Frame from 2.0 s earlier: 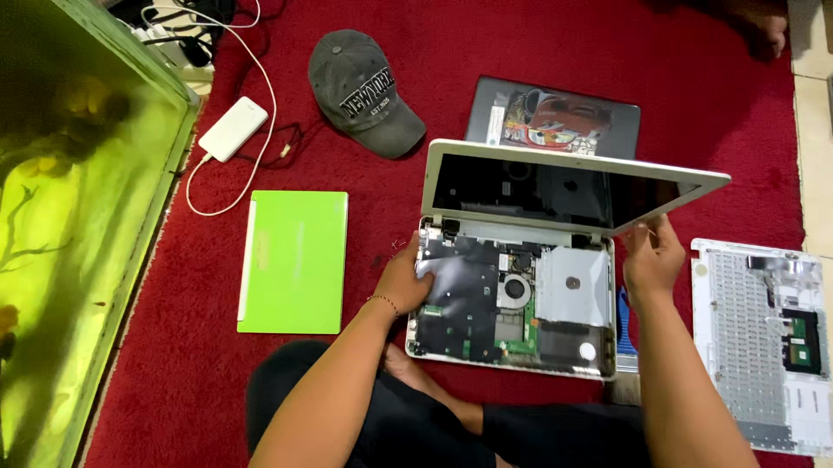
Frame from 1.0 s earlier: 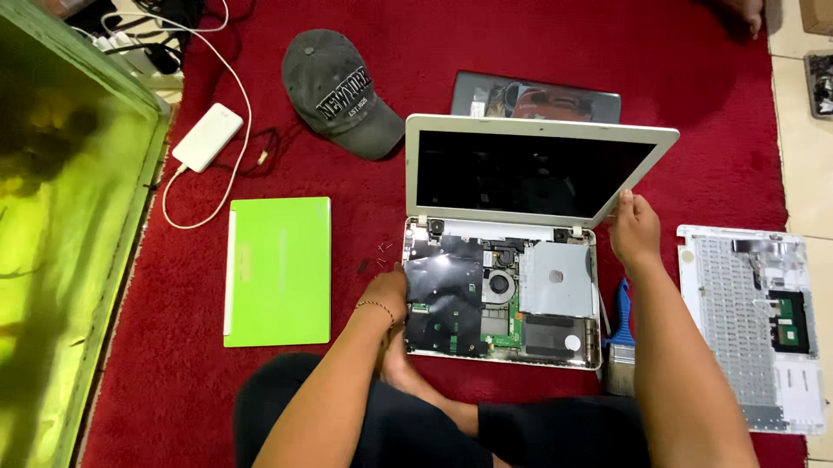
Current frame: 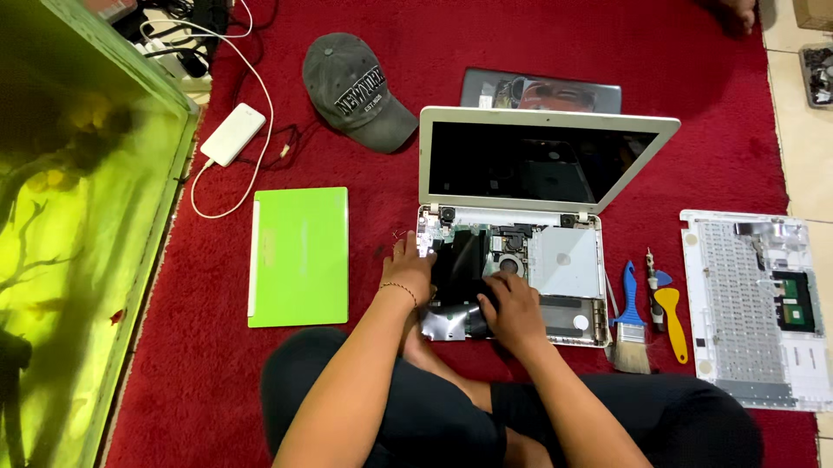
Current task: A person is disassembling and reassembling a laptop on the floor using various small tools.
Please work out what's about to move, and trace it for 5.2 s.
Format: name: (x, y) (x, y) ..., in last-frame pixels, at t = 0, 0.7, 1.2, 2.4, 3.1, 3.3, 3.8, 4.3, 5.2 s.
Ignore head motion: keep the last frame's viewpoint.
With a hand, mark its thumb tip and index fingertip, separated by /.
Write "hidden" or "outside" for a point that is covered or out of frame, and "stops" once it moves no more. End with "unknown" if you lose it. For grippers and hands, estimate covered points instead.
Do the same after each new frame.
black plastic shield sheet: (458, 283) (501, 284) (754, 332) (748, 347) stops
black and silver screwdriver: (653, 291) (653, 291) (653, 291) (653, 291) (654, 281) (668, 268) (610, 267) (560, 293) (554, 283)
yellow plastic scraper: (673, 322) (673, 322) (673, 322) (673, 322) (725, 315) (715, 306) stops
left hand: (434, 289)/(432, 257) (489, 314)/(467, 278) (705, 340)/(712, 311) (416, 296)/(405, 282) (417, 283)/(415, 267) (416, 275)/(414, 260) (419, 255)/(419, 242) (434, 263)/(432, 254) (477, 298)/(478, 274)
right hand: (480, 295)/(485, 280) (529, 299)/(523, 281) (809, 361)/(825, 349) (620, 359)/(620, 350) (647, 290)/(664, 297) (666, 278)/(677, 280) (614, 283)/(613, 265) (564, 303)/(569, 290) (553, 291)/(557, 282)

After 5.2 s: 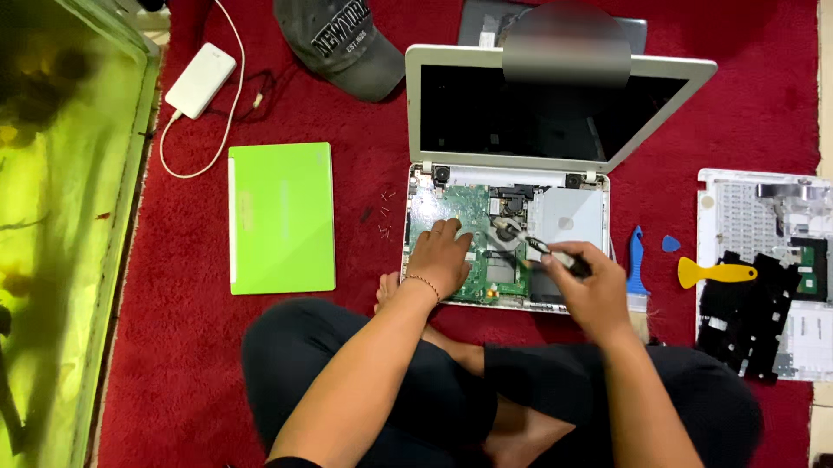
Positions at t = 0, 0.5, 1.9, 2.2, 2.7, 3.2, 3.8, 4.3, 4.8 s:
black and silver screwdriver: (547, 251) (570, 222) (497, 211) (509, 194) (499, 186) (502, 188) (516, 183) (592, 223) (571, 221)
left hand: (466, 265)/(467, 239) (472, 239)/(473, 218) (477, 234)/(477, 215) (477, 235)/(477, 208) (476, 237)/(477, 209) (476, 236)/(477, 209) (477, 237)/(478, 210) (482, 239)/(480, 214) (502, 238)/(504, 241)
right hand: (545, 261)/(550, 250) (580, 199)/(607, 183) (493, 221)/(502, 218) (503, 197)/(509, 190) (497, 194)/(501, 186) (501, 197)/(500, 185) (503, 186)/(508, 178) (629, 185)/(618, 185) (586, 199)/(594, 190)

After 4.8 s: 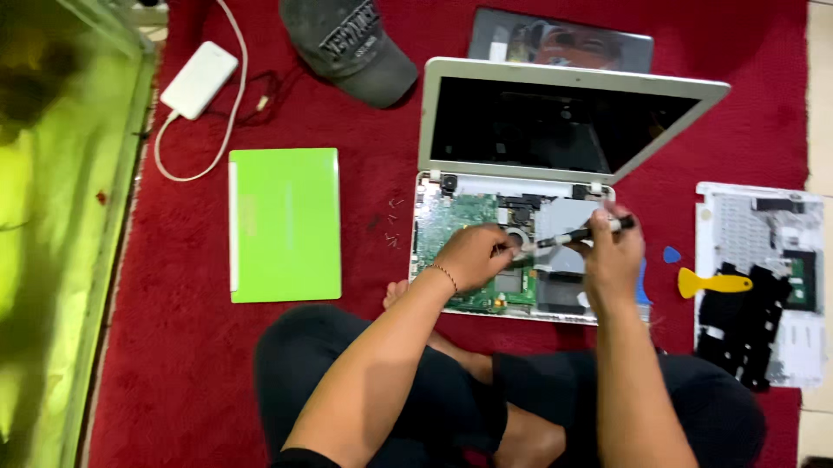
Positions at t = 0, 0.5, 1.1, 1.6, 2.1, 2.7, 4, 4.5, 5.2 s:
black and silver screwdriver: (581, 234) (520, 179) (487, 178) (500, 185) (503, 192) (492, 170) (458, 193) (446, 195) (434, 192)
left hand: (513, 251)/(513, 252) (420, 212)/(416, 196) (440, 210)/(438, 197) (443, 201)/(443, 201) (442, 196)/(445, 192) (402, 172)/(419, 159) (401, 206)/(405, 205) (400, 203)/(403, 204) (378, 234)/(378, 234)
right hand: (597, 213)/(604, 204) (526, 178)/(541, 159) (486, 180)/(496, 172) (508, 184)/(518, 179) (514, 190)/(524, 187) (493, 172)/(502, 163) (453, 196)/(459, 188) (439, 200)/(443, 194) (433, 200)/(452, 200)

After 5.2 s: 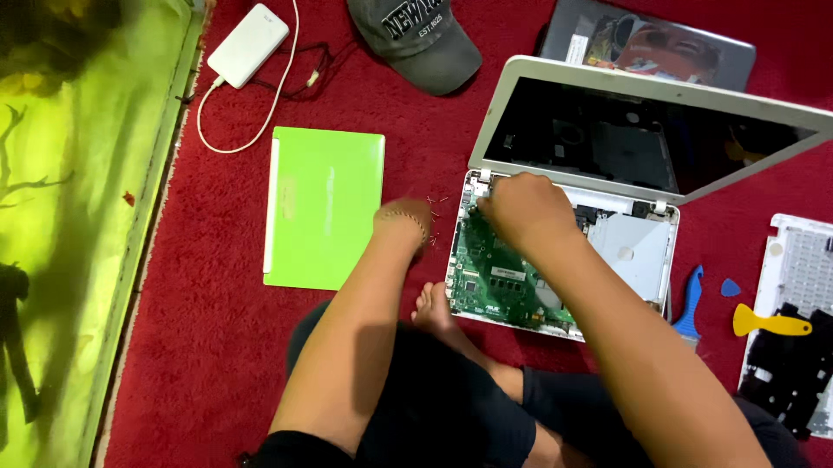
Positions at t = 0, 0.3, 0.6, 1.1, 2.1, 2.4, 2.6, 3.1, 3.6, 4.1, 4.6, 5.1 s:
black and silver screwdriver: (487, 194) (478, 195) (478, 193) (482, 190) (487, 186) (490, 189) (491, 190) (499, 197) (538, 191) (559, 194) (546, 190) (534, 192)
left hand: (418, 228)/(417, 228) (436, 234)/(433, 232) (438, 201)/(436, 203) (434, 205)/(423, 198) (460, 216)/(465, 201) (462, 216)/(469, 206) (461, 216)/(467, 209) (462, 217)/(469, 210) (467, 212)/(472, 209) (474, 210)/(466, 201) (470, 212)/(466, 204) (469, 218)/(458, 208)
right hand: (486, 202)/(505, 204) (479, 212)/(481, 200) (476, 204)/(487, 195) (477, 209)/(487, 182) (495, 196)/(495, 180) (492, 201)/(493, 182) (497, 199)/(498, 182) (498, 206)/(505, 200) (539, 198)/(546, 190) (561, 195)/(574, 189) (546, 194)/(555, 186) (540, 195)/(547, 191)

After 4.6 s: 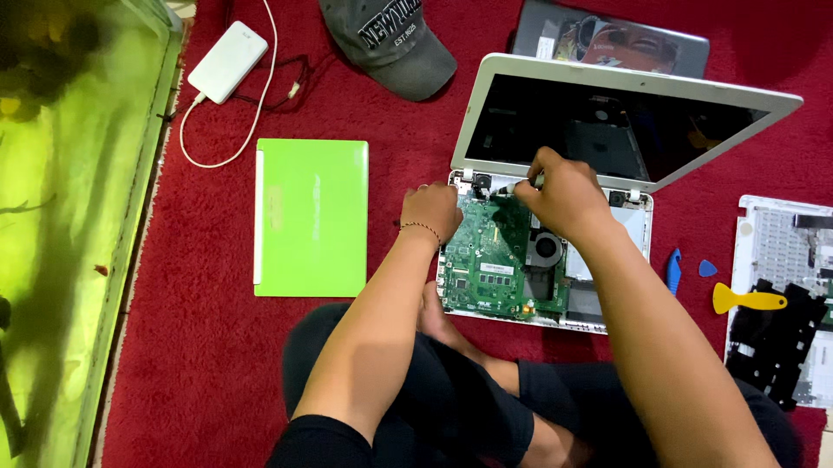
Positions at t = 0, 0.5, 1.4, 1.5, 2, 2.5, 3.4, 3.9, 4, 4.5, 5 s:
black and silver screwdriver: (525, 185) (513, 187) (502, 182) (501, 182) (494, 183) (502, 184) (513, 183) (512, 185) (517, 184) (557, 199) (605, 319)
left hand: (454, 211)/(450, 204) (454, 217)/(442, 208) (422, 222)/(417, 221) (421, 224)/(421, 224) (475, 235)/(472, 201) (476, 228)/(478, 204) (478, 211)/(482, 188) (477, 209)/(483, 183) (478, 206)/(483, 182) (483, 204)/(490, 199) (480, 193)/(479, 195)
right hand: (525, 188)/(533, 180) (519, 189)/(525, 185) (511, 181)/(516, 180) (507, 186)/(493, 181) (495, 181)/(503, 167) (506, 188)/(510, 165) (514, 200)/(511, 161) (509, 202)/(513, 167) (516, 192)/(523, 182) (550, 208)/(560, 200) (612, 326)/(618, 327)

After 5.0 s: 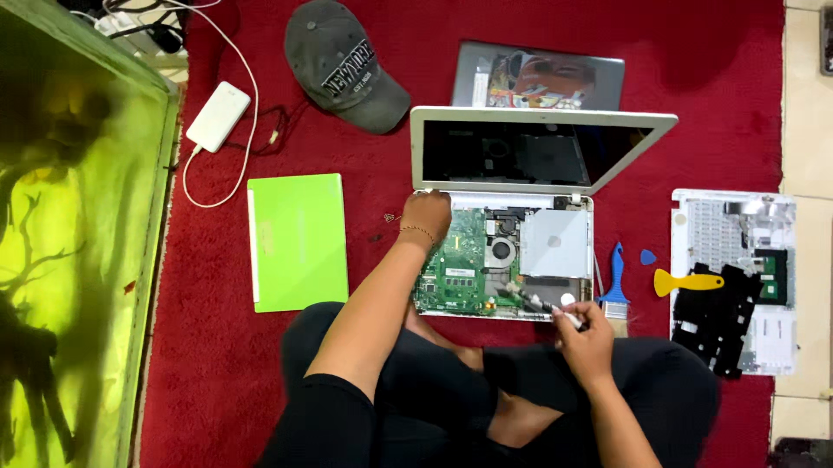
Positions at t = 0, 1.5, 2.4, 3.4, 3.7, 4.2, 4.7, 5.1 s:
black and silver screwdriver: (552, 308) (522, 293) (504, 288) (483, 267) (485, 268) (491, 269) (493, 274) (510, 273)
left hand: (442, 207)/(443, 207) (384, 242)/(383, 245) (386, 249)/(382, 249) (466, 287)/(470, 277) (467, 291)/(471, 276) (469, 285)/(471, 279) (469, 278)/(471, 272) (471, 278)/(474, 271)
right hand: (558, 314)/(563, 314) (518, 298)/(522, 291) (505, 293)/(508, 284) (498, 275)/(490, 253) (495, 283)/(490, 251) (498, 281)/(495, 252) (501, 278)/(508, 264) (511, 280)/(521, 272)

